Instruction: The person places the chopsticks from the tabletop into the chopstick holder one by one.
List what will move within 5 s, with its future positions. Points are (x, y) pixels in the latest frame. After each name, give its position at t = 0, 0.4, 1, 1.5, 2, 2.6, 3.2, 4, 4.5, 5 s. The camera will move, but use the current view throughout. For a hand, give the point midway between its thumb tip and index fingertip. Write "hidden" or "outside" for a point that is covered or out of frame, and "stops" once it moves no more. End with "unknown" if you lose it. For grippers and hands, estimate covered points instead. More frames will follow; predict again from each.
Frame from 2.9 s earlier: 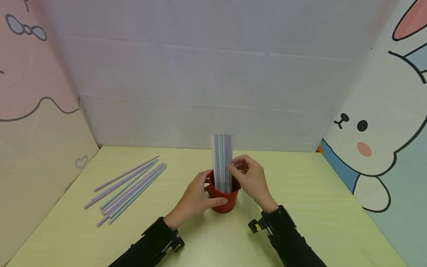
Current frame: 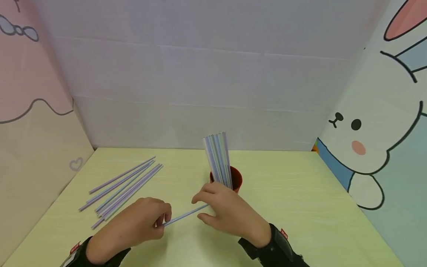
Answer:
blue striped straw: (187, 214) (187, 215) (204, 212) (215, 203) (242, 170) (247, 147) (227, 160) hidden hidden hidden
left hand: (164, 225) (157, 224) (184, 216) (199, 203) (195, 163) (222, 180) (221, 182) (218, 182) (151, 190) (129, 201)
right hand: (195, 212) (190, 217) (196, 214) (207, 204) (236, 172) (245, 149) (226, 165) (228, 164) (229, 170) (222, 190)

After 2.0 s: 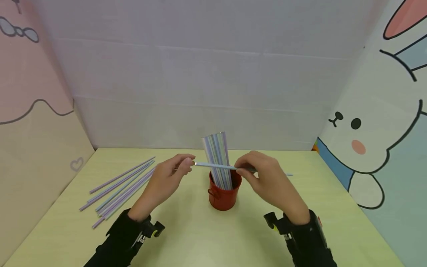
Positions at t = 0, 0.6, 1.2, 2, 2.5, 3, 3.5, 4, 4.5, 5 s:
blue striped straw: (240, 169) (246, 146) (227, 160) hidden hidden hidden hidden hidden hidden hidden
green striped straw: (132, 194) (132, 194) (132, 194) (132, 194) (132, 194) (132, 193) (143, 198) (167, 208) (192, 219) (220, 211)
left hand: (194, 163) (222, 180) (221, 181) (218, 182) (151, 190) (129, 201) (131, 206) (144, 218) (173, 223) (198, 213)
right hand: (235, 171) (244, 149) (225, 165) (227, 163) (228, 170) (222, 189) (218, 193) (215, 195) (206, 210) (211, 214)

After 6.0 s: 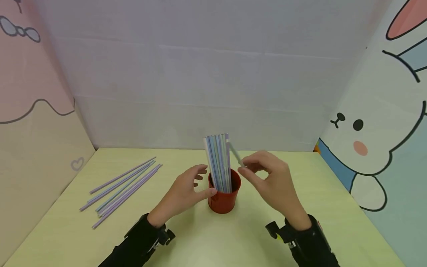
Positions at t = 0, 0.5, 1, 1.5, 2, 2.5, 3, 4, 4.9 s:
green striped straw: (242, 163) (245, 157) (237, 163) (233, 164) (233, 164) (233, 164) (233, 164) (233, 164) hidden
purple striped straw: (127, 197) (127, 197) (127, 197) (127, 197) (127, 197) (128, 196) (130, 198) (156, 196) (196, 209)
left hand: (211, 179) (218, 186) (217, 186) (216, 185) (185, 180) (127, 201) (124, 206) (140, 206) (177, 214)
right hand: (239, 169) (242, 160) (234, 167) (234, 168) (233, 168) (218, 188) (214, 194) (214, 194) (206, 205)

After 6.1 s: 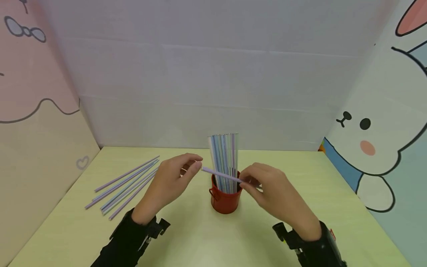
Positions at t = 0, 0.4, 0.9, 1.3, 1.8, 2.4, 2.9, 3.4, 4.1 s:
purple striped straw: (240, 181) (258, 153) (262, 148) (240, 160) (236, 164) (235, 164) hidden hidden hidden
purple striped straw: (137, 191) (137, 191) (137, 191) (137, 191) (137, 191) (137, 191) (138, 191) (138, 191) (162, 175)
left hand: (201, 165) (217, 176) (224, 186) (223, 185) (223, 185) (220, 185) (157, 186) (129, 203) (143, 190)
right hand: (239, 186) (255, 160) (256, 153) (237, 165) (235, 169) (237, 167) (235, 173) (231, 184) (229, 185)

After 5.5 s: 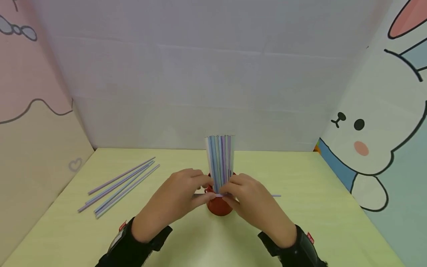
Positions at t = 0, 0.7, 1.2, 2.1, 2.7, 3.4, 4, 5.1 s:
purple striped straw: (237, 196) (254, 151) (233, 154) (229, 163) hidden hidden hidden hidden
green striped straw: (127, 193) (127, 193) (127, 193) (127, 193) (128, 193) (129, 193) (145, 182) (224, 194)
left hand: (212, 191) (217, 180) (222, 184) (221, 185) (155, 183) (122, 199) (137, 189) (208, 195)
right hand: (222, 198) (251, 153) (231, 152) (225, 162) (227, 173) (221, 194) (223, 192) (220, 194)

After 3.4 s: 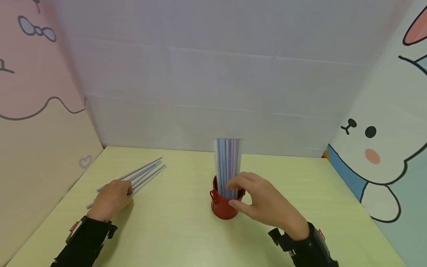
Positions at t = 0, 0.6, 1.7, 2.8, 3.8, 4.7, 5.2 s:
green striped straw: (135, 191) (152, 181) (232, 197) (257, 166) (242, 169) stops
left hand: (128, 197) (144, 188) (214, 197) (215, 173) (228, 187) (212, 186) (153, 182)
right hand: (228, 197) (230, 194) (226, 197) (253, 169) (238, 169) (245, 169) (237, 180)

